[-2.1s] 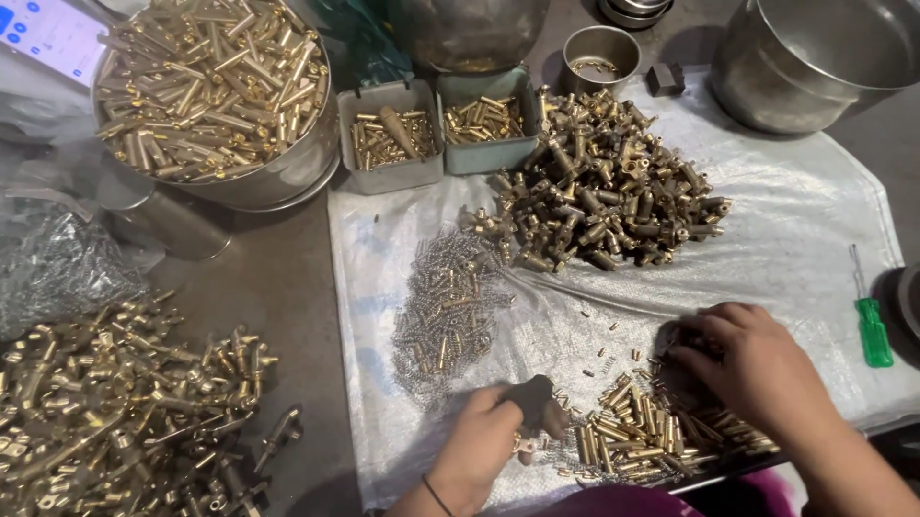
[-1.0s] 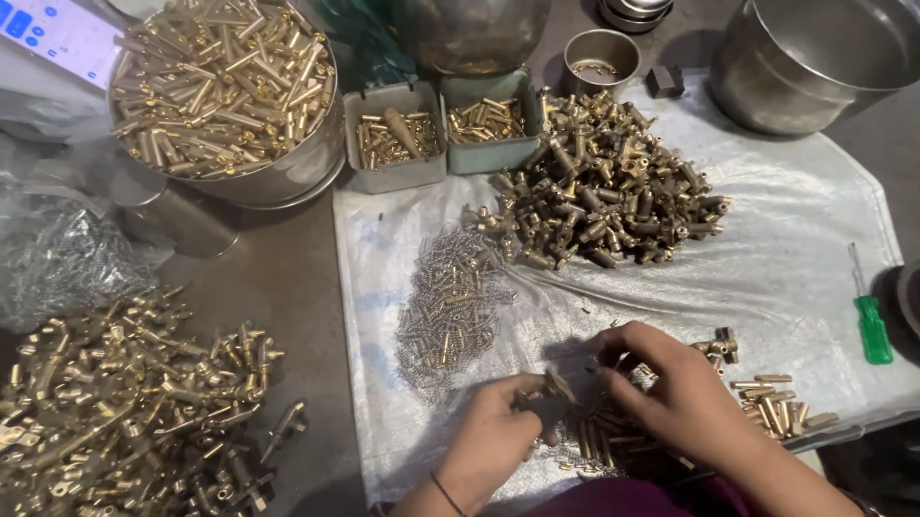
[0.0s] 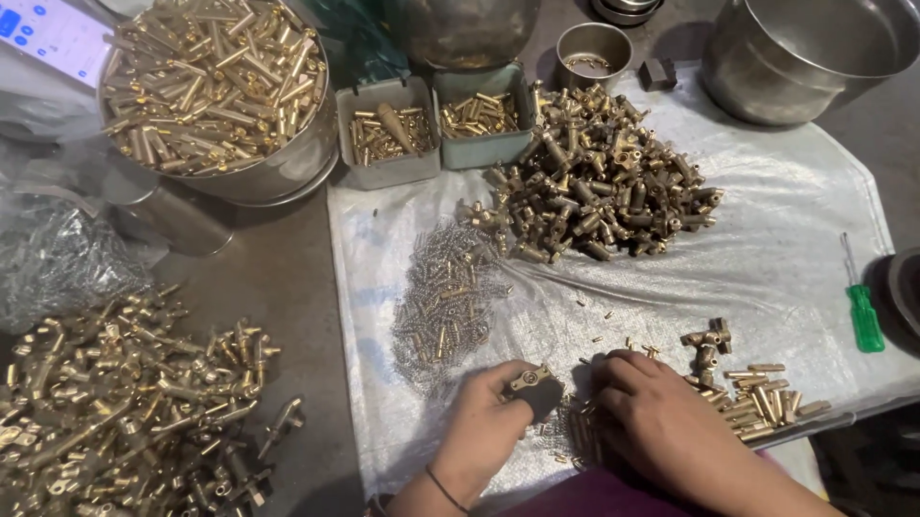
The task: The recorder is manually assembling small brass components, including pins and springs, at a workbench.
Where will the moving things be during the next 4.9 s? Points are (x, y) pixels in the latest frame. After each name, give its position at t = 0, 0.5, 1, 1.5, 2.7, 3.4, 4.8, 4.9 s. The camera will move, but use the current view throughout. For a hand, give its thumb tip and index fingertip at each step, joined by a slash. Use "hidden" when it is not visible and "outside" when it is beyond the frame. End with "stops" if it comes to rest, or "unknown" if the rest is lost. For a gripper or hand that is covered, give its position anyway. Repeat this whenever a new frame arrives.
brass valve body with flange: (529, 379) (529, 392) (540, 399) (540, 409) (544, 415) (512, 381) (503, 375) (503, 373)
bunch of brass valve bodies: hidden hidden hidden hidden (524, 447) (500, 418) stops
left hand: (535, 407)/(552, 380) (538, 416)/(554, 396) (552, 419)/(561, 405) (550, 435)/(565, 410) (556, 398)/(565, 420) (506, 350)/(532, 379) (495, 348)/(523, 373) (493, 352)/(522, 373)
right hand: (605, 429)/(596, 399) (571, 396)/(563, 379) (575, 381)/(560, 371) (565, 393)/(552, 385) (569, 416)/(553, 394) (573, 394)/(567, 371) (554, 382)/(556, 363) (555, 382)/(556, 361)

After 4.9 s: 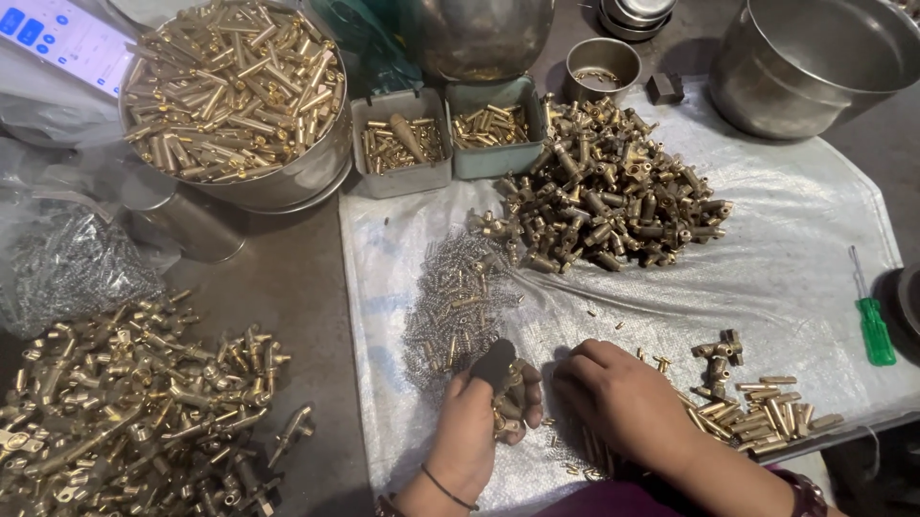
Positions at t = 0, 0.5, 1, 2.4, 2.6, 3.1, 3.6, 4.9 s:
brass valve body with flange: (513, 381) (516, 381) (514, 388) (528, 409) (529, 406) (502, 394) hidden hidden
bunch of brass valve bodies: (505, 422) (509, 420) (508, 428) (519, 436) (520, 434) (485, 431) hidden hidden
small cluster of brass valve bodies: (720, 356) (720, 356) (720, 356) (720, 356) (720, 356) (720, 356) (720, 356) (576, 402)
left hand: (504, 359)/(533, 381) (508, 354)/(536, 381) (509, 363)/(534, 390) (519, 389)/(533, 389) (521, 383)/(533, 384) (493, 378)/(515, 390) (256, 447)/(214, 399) (566, 434)/(577, 384)
right hand: (565, 391)/(566, 369) (580, 387)/(572, 367) (565, 389)/(566, 365) (549, 409)/(553, 395) (547, 408)/(553, 393) (572, 408)/(575, 397) (574, 406)/(573, 392) (593, 411)/(577, 385)

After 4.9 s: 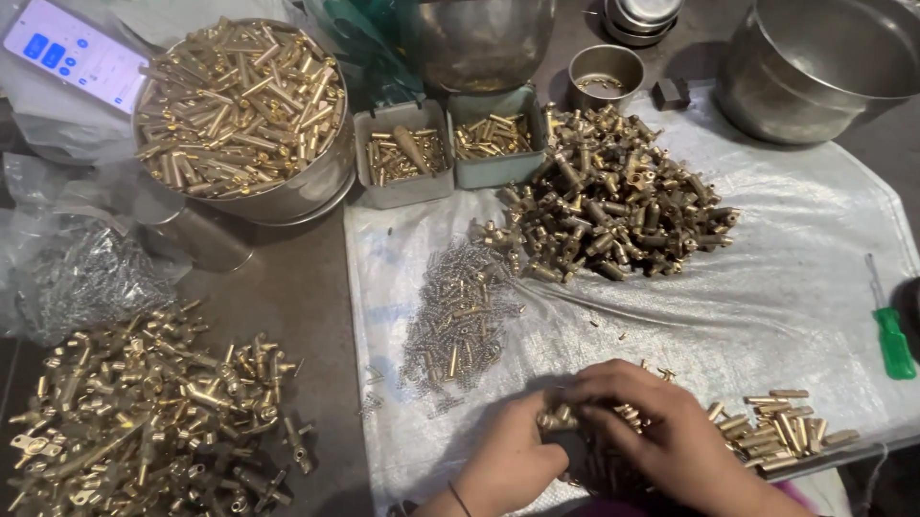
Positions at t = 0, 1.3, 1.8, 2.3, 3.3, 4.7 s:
small cluster of brass valve bodies: (568, 416) (563, 425) (561, 429) (555, 427) (560, 412) (585, 396)
left hand: (562, 448)/(574, 398) (539, 456)/(552, 412) (531, 469)/(541, 422) (418, 464)/(416, 412) outside/(463, 482) outside/(180, 492)
right hand: (587, 425)/(570, 400) (616, 469)/(591, 432) (603, 480)/(578, 441) (592, 479)/(571, 445) (582, 453)/(574, 410) (618, 419)/(626, 392)

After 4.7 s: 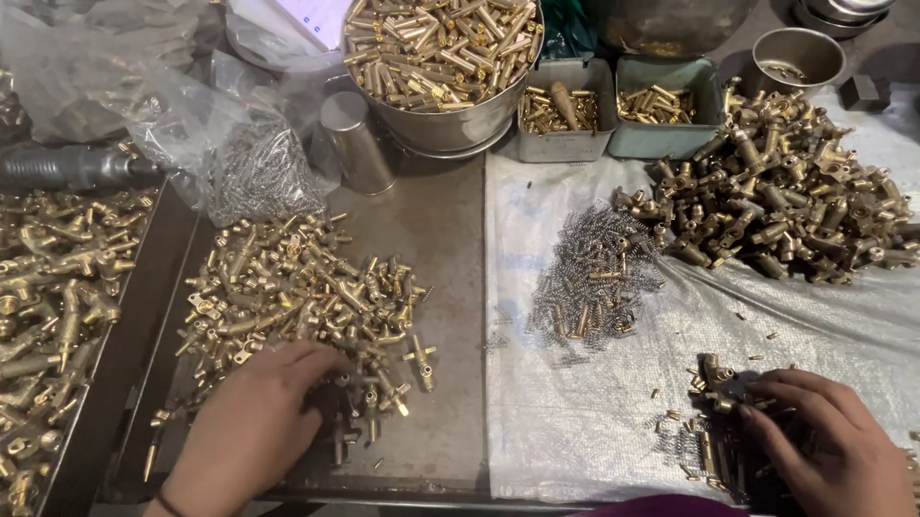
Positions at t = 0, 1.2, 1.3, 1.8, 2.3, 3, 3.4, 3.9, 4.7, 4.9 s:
brass valve with stem: (339, 368) (670, 414) (670, 414) (670, 417) (673, 420) (679, 434) stops
left hand: (307, 413)/(339, 364) (623, 414)/(651, 423) (628, 416)/(655, 429) (636, 432)/(650, 418) (642, 452)/(653, 426) (627, 488)/(647, 434) (650, 502)/(659, 443) (652, 500)/(670, 450) (621, 499)/(653, 441) (639, 494)/(654, 429)
right hand: (746, 417)/(761, 392) (714, 422)/(699, 408) (711, 424)/(693, 412) (706, 421)/(689, 410) (710, 416)/(692, 405) (709, 412)/(687, 403) (708, 413)/(687, 405) (705, 414)/(685, 405) (704, 417)/(683, 405) (707, 426)/(688, 414)

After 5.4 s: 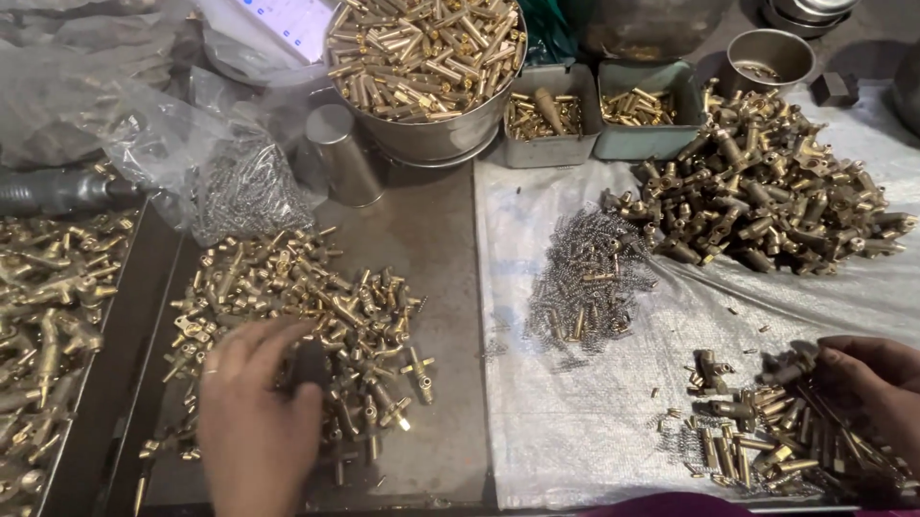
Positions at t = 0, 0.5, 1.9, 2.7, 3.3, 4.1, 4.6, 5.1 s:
brass valve with stem: hidden hidden (342, 324) (457, 364) (644, 405) (671, 396) stops
left hand: (303, 385)/(306, 327) (260, 395)/(264, 343) (352, 369)/(347, 335) (424, 410)/(442, 349) (604, 412)/(604, 393) (614, 420)/(622, 386) (597, 429)/(617, 395) (612, 428)/(621, 387)
right hand: (834, 356)/(826, 346) (826, 339)/(835, 337) (813, 353)/(816, 340) (786, 386)/(769, 370) (640, 464)/(641, 415) (676, 395)/(662, 409) (678, 396)/(664, 417) (678, 401)/(664, 417)

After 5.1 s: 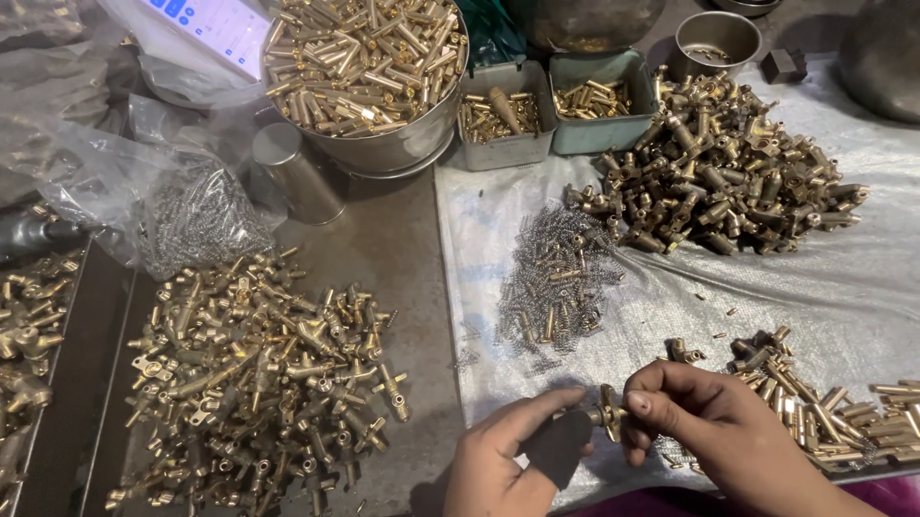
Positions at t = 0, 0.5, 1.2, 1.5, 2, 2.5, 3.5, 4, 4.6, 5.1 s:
brass valve with stem: (607, 414) (811, 326) (786, 331) stops
brass valve with stem: hidden hidden (381, 351) (567, 409) (585, 418) (586, 423) hidden hidden hidden hidden
brass valve with stem: hidden hidden hidden hidden hidden hidden hidden (273, 368) (519, 420) (586, 414)
left hand: (574, 434)/(581, 390) (377, 415)/(375, 355) (373, 382)/(386, 339) (516, 398)/(527, 380) (546, 403)/(547, 405) (553, 409)/(544, 417) (281, 395)/(250, 341) (274, 406)/(270, 345) (493, 431)/(487, 393) (545, 419)/(553, 384)
right hand: (639, 398)/(628, 415) (844, 318)/(835, 352) (814, 327)/(814, 329) (623, 437)/(604, 398) (618, 438)/(601, 435) (615, 442)/(604, 444) (606, 453)/(594, 429) (607, 455)/(599, 431) (591, 483)/(572, 427) (625, 432)/(614, 442)

